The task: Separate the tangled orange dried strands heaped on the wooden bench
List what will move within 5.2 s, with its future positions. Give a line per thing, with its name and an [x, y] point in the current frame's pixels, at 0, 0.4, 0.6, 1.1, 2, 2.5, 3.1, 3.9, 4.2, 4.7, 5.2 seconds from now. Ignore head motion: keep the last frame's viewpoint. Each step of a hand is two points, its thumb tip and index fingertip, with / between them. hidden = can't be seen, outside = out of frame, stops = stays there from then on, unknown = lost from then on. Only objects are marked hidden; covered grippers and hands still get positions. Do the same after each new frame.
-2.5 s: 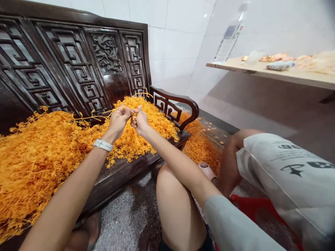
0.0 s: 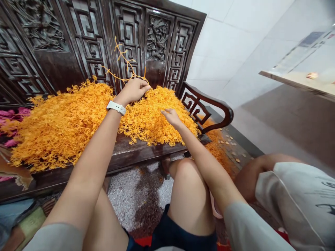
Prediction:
bare orange branched stem: [128, 70] [140, 70] [156, 76] [178, 93] [185, 93] [178, 86] [185, 90] [179, 90] [189, 87] [179, 85] [175, 80]
left hand: [150, 88]/[146, 94] [146, 98]/[143, 102] [149, 102]/[148, 105] [154, 100]/[151, 103] [160, 99]/[157, 102] [145, 65]/[139, 67] [141, 74]/[138, 75] [141, 81]/[139, 82] [139, 83]/[139, 83] [143, 86]/[141, 85] [141, 87]/[140, 86]
right hand: [161, 110]/[165, 108] [164, 107]/[163, 105] [163, 102]/[165, 98] [162, 104]/[165, 109] [168, 98]/[168, 110] [180, 95]/[175, 100] [183, 92]/[177, 95] [183, 92]/[180, 99] [180, 95]/[181, 99] [176, 95]/[179, 99] [176, 92]/[177, 101]

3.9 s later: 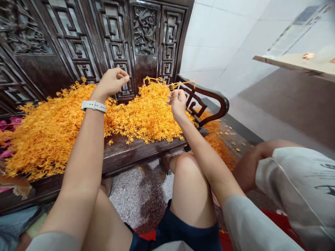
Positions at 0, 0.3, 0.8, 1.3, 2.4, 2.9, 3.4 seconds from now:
bare orange branched stem: [170, 84] [180, 79] [170, 79] [165, 74] [160, 83] [182, 97] hidden
left hand: [129, 78]/[128, 79] [128, 80]/[128, 80] [132, 83]/[131, 82] [131, 84]/[130, 83] [123, 94]/[123, 94] [112, 110]/[112, 107] [116, 119]/[111, 114]
right hand: [174, 86]/[172, 93] [172, 89]/[174, 92] [168, 89]/[171, 93] [167, 86]/[169, 95] [165, 87]/[167, 103] [190, 95]/[193, 98] [232, 126]/[230, 122]

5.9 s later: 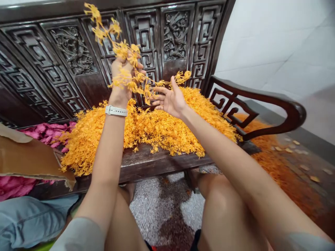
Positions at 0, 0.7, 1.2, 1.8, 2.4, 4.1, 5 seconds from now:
orange flowering sprig: [133, 73] [153, 80] [168, 97] [159, 82] [147, 88] [135, 90] [148, 88]
left hand: [132, 42]/[139, 57] [158, 73]/[154, 81] unknown
right hand: [162, 76]/[151, 91] [172, 97]/[181, 101] [172, 97]/[178, 97] [164, 107]/[169, 100] [159, 123]/[162, 120] [183, 129]/[186, 127] [168, 109]/[170, 108]

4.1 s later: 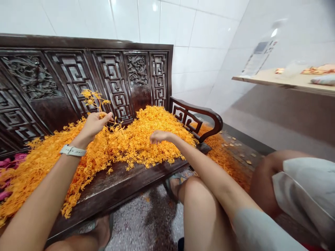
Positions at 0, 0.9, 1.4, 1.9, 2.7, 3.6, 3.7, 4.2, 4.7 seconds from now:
orange flowering sprig: [102, 109] [115, 107] [132, 108] [136, 117] [106, 103] [121, 96] [124, 98] [116, 101] [110, 109]
left hand: [113, 112]/[111, 119] [127, 109]/[125, 109] [142, 117]/[137, 124] [135, 116]/[136, 120] [118, 97]/[118, 107] [133, 95]/[138, 106] [133, 94]/[139, 107] [118, 93]/[122, 108] [101, 93]/[118, 102]
right hand: [151, 139]/[153, 137] [134, 124]/[136, 123] [145, 114]/[146, 116] [140, 126]/[142, 129] [144, 113]/[142, 120] [136, 126]/[140, 128] [135, 126]/[141, 131] [125, 158]/[141, 161] [139, 113]/[135, 119]

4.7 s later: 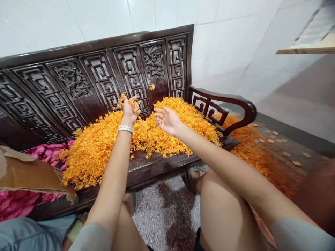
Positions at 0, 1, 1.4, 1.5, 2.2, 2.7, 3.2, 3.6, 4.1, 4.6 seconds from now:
orange flowering sprig: [131, 105] [155, 99] [138, 118] [140, 104] [156, 103] [142, 103] [147, 102] [159, 111] [160, 110] [154, 109]
left hand: [123, 90]/[137, 98] [160, 99]/[166, 106] [148, 93]/[151, 107] [146, 93]/[150, 107] [158, 100]/[155, 106] [143, 98]/[140, 103] [148, 102]/[146, 104] [160, 109]/[160, 111] [164, 111]/[163, 113] unknown
right hand: [157, 107]/[153, 112] [155, 110]/[158, 114] [145, 122]/[148, 124] [149, 112]/[152, 116] [156, 112]/[158, 114] [150, 169]/[150, 168] [159, 112]/[160, 113] [160, 111]/[161, 114] [161, 115]/[164, 121] [149, 163]/[158, 154]

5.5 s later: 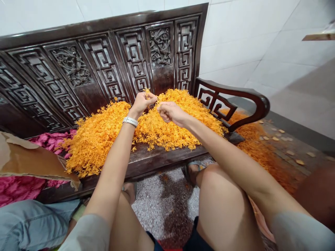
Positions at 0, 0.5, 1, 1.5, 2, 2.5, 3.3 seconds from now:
orange flowering sprig: [148, 96] [146, 99] [161, 108] [160, 109] [160, 110] [160, 110] [145, 78]
left hand: [161, 96]/[153, 99] [153, 100]/[150, 102] [164, 114]/[160, 113] unknown
right hand: [156, 111]/[161, 114] [169, 90]/[167, 99] [162, 105]/[167, 109] [166, 177]/[173, 165] [169, 105]/[169, 106] [156, 111]/[160, 110] [165, 109]/[166, 106]

